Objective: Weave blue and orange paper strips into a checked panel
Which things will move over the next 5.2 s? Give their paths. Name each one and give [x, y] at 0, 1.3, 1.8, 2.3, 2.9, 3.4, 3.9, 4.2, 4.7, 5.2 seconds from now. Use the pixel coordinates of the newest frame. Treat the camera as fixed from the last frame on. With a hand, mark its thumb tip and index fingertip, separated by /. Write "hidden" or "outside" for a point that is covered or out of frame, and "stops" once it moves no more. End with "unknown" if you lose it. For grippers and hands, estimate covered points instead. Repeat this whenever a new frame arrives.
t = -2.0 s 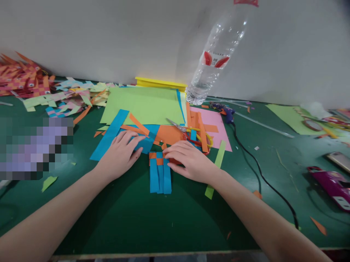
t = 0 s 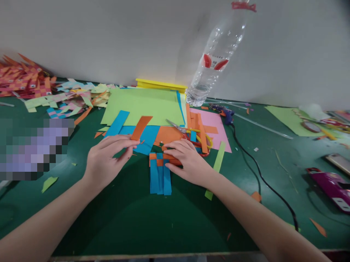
folded orange paper strip: [137, 135] [133, 139] [133, 140] [136, 144] [139, 147] [139, 148] [138, 151] [141, 155] [137, 153] [137, 150]
left hand: [131, 145]/[139, 145] [135, 142]/[133, 134] [134, 144]/[134, 137] [135, 145]/[136, 142] [140, 148]/[139, 144] [140, 150]/[139, 147] [134, 150]/[143, 142] [136, 151]/[145, 146] [132, 147]/[135, 143] [133, 145]/[131, 143]
right hand: [167, 164]/[163, 154] [168, 165]/[164, 158] [168, 165]/[164, 159] [168, 165]/[163, 160] [168, 165]/[163, 161] stops

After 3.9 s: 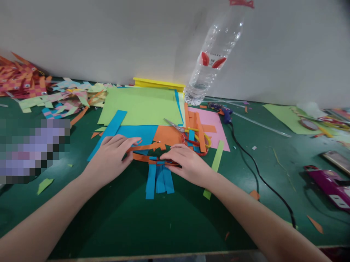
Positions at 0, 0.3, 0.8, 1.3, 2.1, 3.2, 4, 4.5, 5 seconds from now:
folded orange paper strip: [136, 151] [138, 155] [134, 153] [134, 150] [139, 162] [139, 164] [138, 162] [140, 164] [141, 163]
left hand: [131, 150]/[141, 142] [134, 151]/[142, 146] [129, 147]/[132, 143] [130, 145]/[128, 143] [142, 162]/[143, 162] [147, 168]/[149, 164] [151, 170]/[144, 168] [150, 170]/[147, 168] [151, 171]/[148, 167]
right hand: [167, 164]/[161, 161] [166, 165]/[160, 161] [167, 164]/[161, 162] [167, 166]/[161, 163] [167, 165]/[161, 162] [163, 171]/[159, 153] [167, 162]/[161, 155] [162, 183]/[157, 169] [162, 187]/[154, 174]

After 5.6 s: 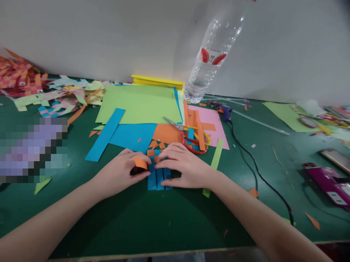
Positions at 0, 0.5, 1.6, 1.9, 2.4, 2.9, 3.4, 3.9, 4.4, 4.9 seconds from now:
folded orange paper strip: [142, 164] [156, 166] [154, 165] [159, 167] [162, 175] [161, 169] [161, 168] stops
left hand: [149, 172]/[150, 166] [151, 175]/[150, 169] [149, 172]/[151, 166] [148, 172]/[152, 163] [150, 174]/[150, 170] [151, 173]/[149, 169] [147, 177]/[152, 155] [148, 175]/[151, 151] [149, 178]/[154, 156] [152, 179]/[157, 157]
right hand: [162, 186]/[155, 170] [159, 193]/[158, 171] [161, 162]/[159, 164] [162, 160]/[160, 163] [162, 159]/[161, 162] [163, 161]/[161, 165] [173, 185]/[162, 152] [172, 183]/[162, 157] [172, 179]/[164, 156] [173, 174]/[163, 155]

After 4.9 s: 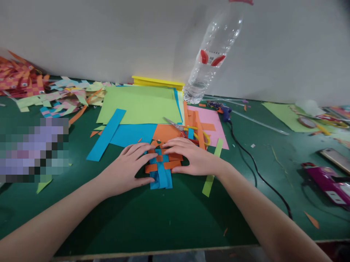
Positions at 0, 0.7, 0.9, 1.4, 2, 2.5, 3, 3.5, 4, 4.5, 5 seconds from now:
left hand: [153, 179]/[157, 157] [153, 174]/[156, 153] [153, 173]/[154, 149] [152, 171]/[154, 155] [150, 171]/[153, 156] [149, 173]/[147, 169] [148, 171]/[147, 166] [149, 172]/[147, 169] [149, 173]/[149, 169] [151, 171]/[152, 171] [148, 168]/[146, 170]
right hand: [173, 173]/[163, 154] [175, 177]/[164, 153] [175, 175]/[165, 153] [174, 172]/[166, 156] [172, 172]/[165, 156] [172, 177]/[161, 157] [168, 188]/[157, 156] [167, 189]/[156, 157] [167, 189]/[156, 156] [166, 189]/[155, 156] [166, 177]/[163, 164]

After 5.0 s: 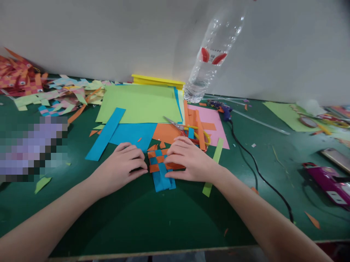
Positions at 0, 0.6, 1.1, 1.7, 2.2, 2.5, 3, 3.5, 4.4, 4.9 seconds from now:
folded orange paper strip: [166, 167] [166, 166] [164, 162] [166, 154] [166, 151] [164, 149] [162, 155] stops
blue and orange woven paper panel: [163, 167] [164, 167] [165, 166] [164, 155] [165, 157] [163, 155] [161, 161] stops
left hand: [147, 168]/[145, 170] [149, 168]/[150, 170] [147, 168]/[156, 166] [145, 156]/[150, 158] [145, 153]/[148, 155] [142, 151]/[146, 153] [147, 167]/[146, 164] [151, 179]/[151, 169] [150, 177]/[153, 172] [151, 175]/[154, 173]
right hand: [166, 177]/[163, 164] [166, 175]/[164, 168] [167, 168]/[163, 163] [168, 161]/[168, 151] [170, 155]/[168, 146] [169, 165]/[166, 141] [169, 167]/[166, 145] [167, 178]/[172, 169] [167, 175]/[171, 172] [167, 175]/[173, 172]

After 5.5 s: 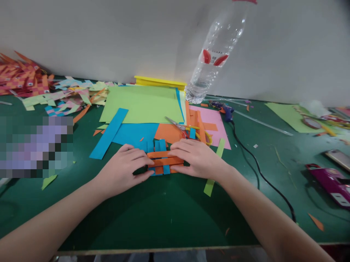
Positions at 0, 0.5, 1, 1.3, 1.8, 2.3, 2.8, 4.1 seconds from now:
left hand: [151, 171]/[152, 166] [151, 171]/[153, 160] [151, 173]/[152, 160] [151, 172]/[152, 160] [151, 173]/[152, 162] [147, 155]/[151, 154] [150, 158]/[152, 150] [150, 159]/[149, 159]
right hand: [173, 167]/[170, 157] [174, 167]/[170, 158] [173, 164]/[172, 160] [176, 158]/[171, 155] [178, 156]/[168, 149] [175, 167]/[160, 158] [171, 176]/[152, 163] [168, 164]/[160, 158]

